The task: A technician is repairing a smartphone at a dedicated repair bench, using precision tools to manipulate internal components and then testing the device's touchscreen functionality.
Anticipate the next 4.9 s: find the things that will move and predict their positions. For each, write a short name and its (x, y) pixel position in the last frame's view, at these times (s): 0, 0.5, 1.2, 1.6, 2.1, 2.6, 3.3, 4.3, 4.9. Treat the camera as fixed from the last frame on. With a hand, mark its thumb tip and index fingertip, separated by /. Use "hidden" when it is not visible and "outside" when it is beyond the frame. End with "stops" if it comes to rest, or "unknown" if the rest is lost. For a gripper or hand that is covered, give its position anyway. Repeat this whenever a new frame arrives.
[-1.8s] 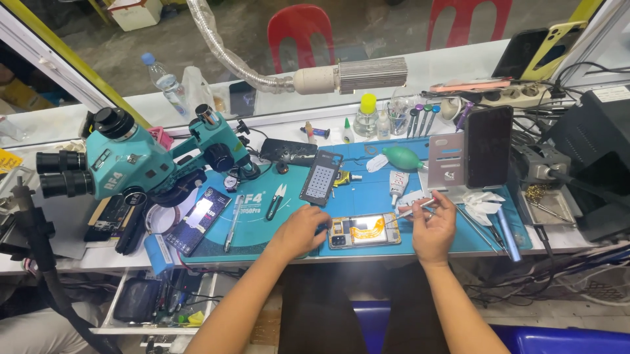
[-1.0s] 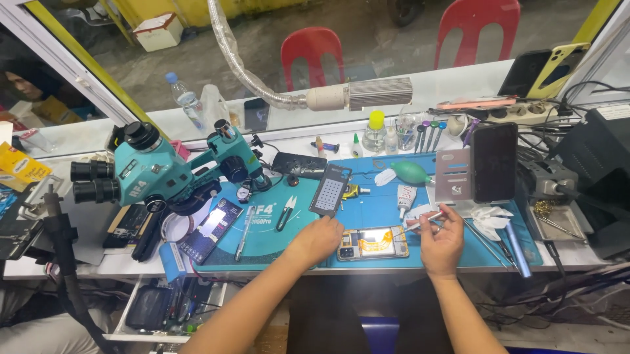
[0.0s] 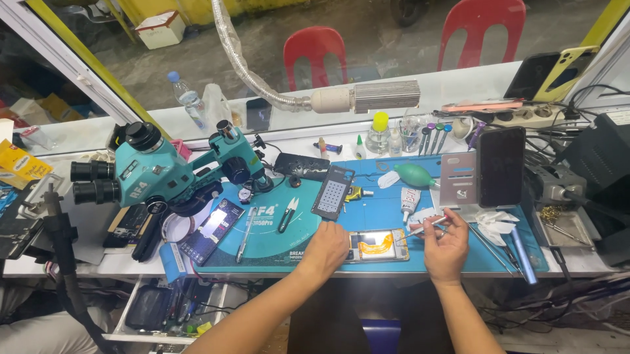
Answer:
silver precision screwdriver with red cap: (424, 227) (423, 229) (423, 230) (417, 226) (369, 222) (356, 224) (361, 223) (356, 222) (387, 224)
left hand: (338, 241)/(336, 243) (330, 235)/(329, 236) (344, 239)/(335, 221) (350, 267)/(344, 232) (350, 267)/(341, 232) (353, 267)/(341, 236) (354, 267)/(343, 238) (355, 267)/(351, 235) (356, 264)/(352, 237)
right hand: (426, 225)/(444, 211) (425, 225)/(444, 211) (426, 226)/(445, 211) (412, 224)/(430, 206) (369, 219)/(374, 201) (352, 224)/(345, 210) (358, 216)/(352, 204) (354, 217)/(350, 205) (399, 221)/(407, 210)

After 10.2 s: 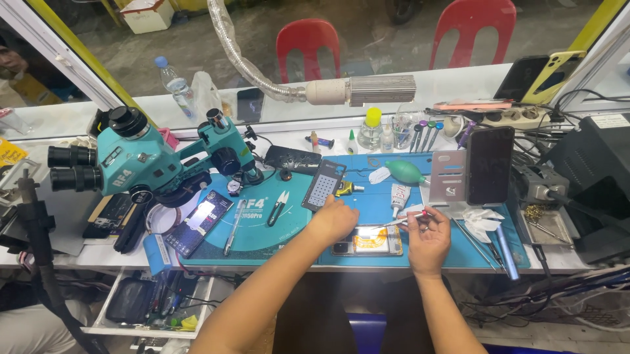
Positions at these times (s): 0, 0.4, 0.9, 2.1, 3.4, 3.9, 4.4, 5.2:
silver precision screwdriver with red cap: (405, 219) (405, 220) (405, 219) (345, 215) (327, 210) (323, 220) (326, 218) (331, 215)
left hand: (342, 222)/(345, 222) (349, 226)/(348, 227) (332, 207)/(330, 205) (335, 264)/(320, 231) (335, 259)/(319, 228) (335, 258)/(320, 228) (333, 261)/(318, 229) (334, 259)/(325, 225)
right hand: (411, 218)/(427, 208) (412, 218)/(427, 208) (412, 218)/(428, 209) (357, 212)/(360, 196) (328, 206)/(322, 190) (324, 217)/(320, 209) (327, 212)/(325, 204) (330, 212)/(330, 202)

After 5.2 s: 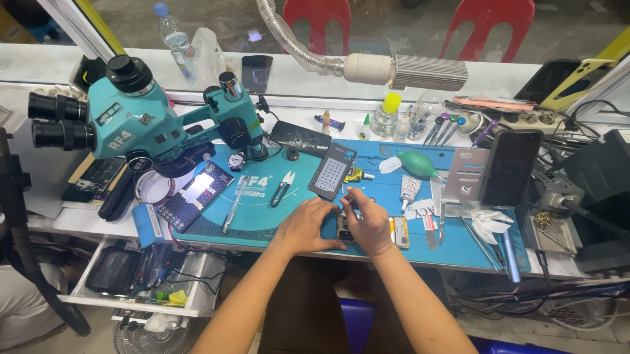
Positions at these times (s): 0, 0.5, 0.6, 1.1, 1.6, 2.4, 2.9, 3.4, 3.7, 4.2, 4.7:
silver precision screwdriver with red cap: (345, 204) (341, 202) (338, 199) (342, 201) (342, 201) (343, 203) (425, 214) (422, 226) stops
left hand: (343, 250)/(336, 213) (344, 250)/(333, 214) (345, 251)/(331, 214) (331, 218)/(331, 214) (334, 221)/(332, 216) (332, 219)/(333, 215) (332, 216)/(333, 213) (336, 215)/(333, 211) (335, 212)/(332, 209) stops
right hand: (343, 201)/(346, 190) (341, 197)/(335, 185) (337, 200)/(333, 185) (343, 194)/(340, 184) (336, 197)/(337, 183) (342, 197)/(340, 185) (435, 211)/(446, 195) (424, 219)/(437, 201) stops

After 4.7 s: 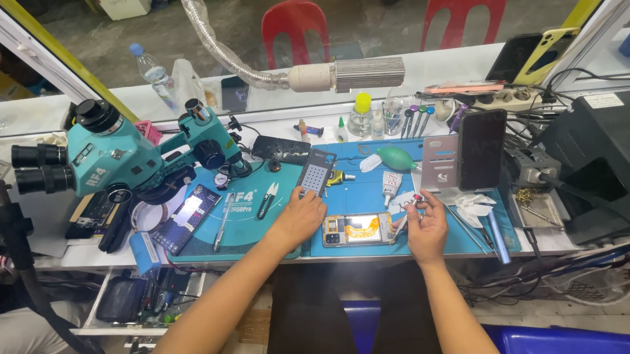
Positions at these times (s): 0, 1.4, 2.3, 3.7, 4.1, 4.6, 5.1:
silver precision screwdriver with red cap: (407, 215) (409, 217) (411, 216) (422, 212) (462, 224) stops
left hand: (320, 212)/(316, 213) (311, 203)/(310, 201) (335, 241)/(321, 214) (326, 249)/(318, 223) (329, 253)/(315, 224) (326, 256)/(308, 220) (344, 242)/(314, 203)
right hand: (410, 208)/(420, 191) (411, 208)/(421, 192) (411, 208)/(421, 192) (420, 208)/(433, 192) (415, 233)/(411, 220) (382, 249)/(384, 222) (350, 245)/(357, 208)

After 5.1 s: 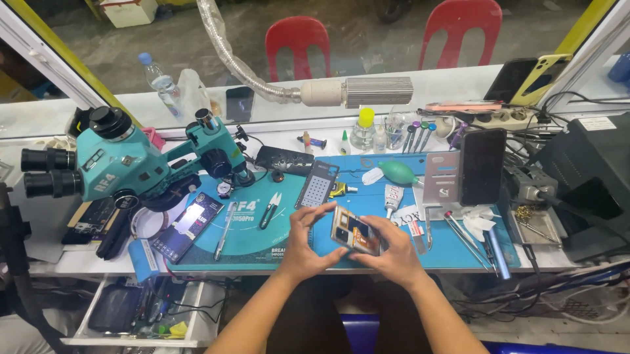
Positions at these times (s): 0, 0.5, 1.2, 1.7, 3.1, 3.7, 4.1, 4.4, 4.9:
smartphone with back cover removed: (355, 232) (366, 224) (367, 226) (372, 229) (333, 240) (337, 241) (333, 239) (330, 238) (324, 236)
left hand: (348, 252)/(319, 213) (381, 262)/(350, 205) (382, 263)/(357, 207) (381, 257)/(352, 209) (311, 240)/(342, 229) (313, 242)/(347, 230) (309, 241)/(345, 229) (306, 240)/(344, 230) (300, 238)/(336, 225)
right hand: (353, 256)/(360, 218) (378, 220)/(365, 216) (378, 223)/(367, 219) (387, 221)/(366, 217) (348, 283)/(340, 266) (347, 281)/(339, 252) (348, 277)/(340, 250) (336, 295)/(326, 272) (359, 287)/(351, 261)

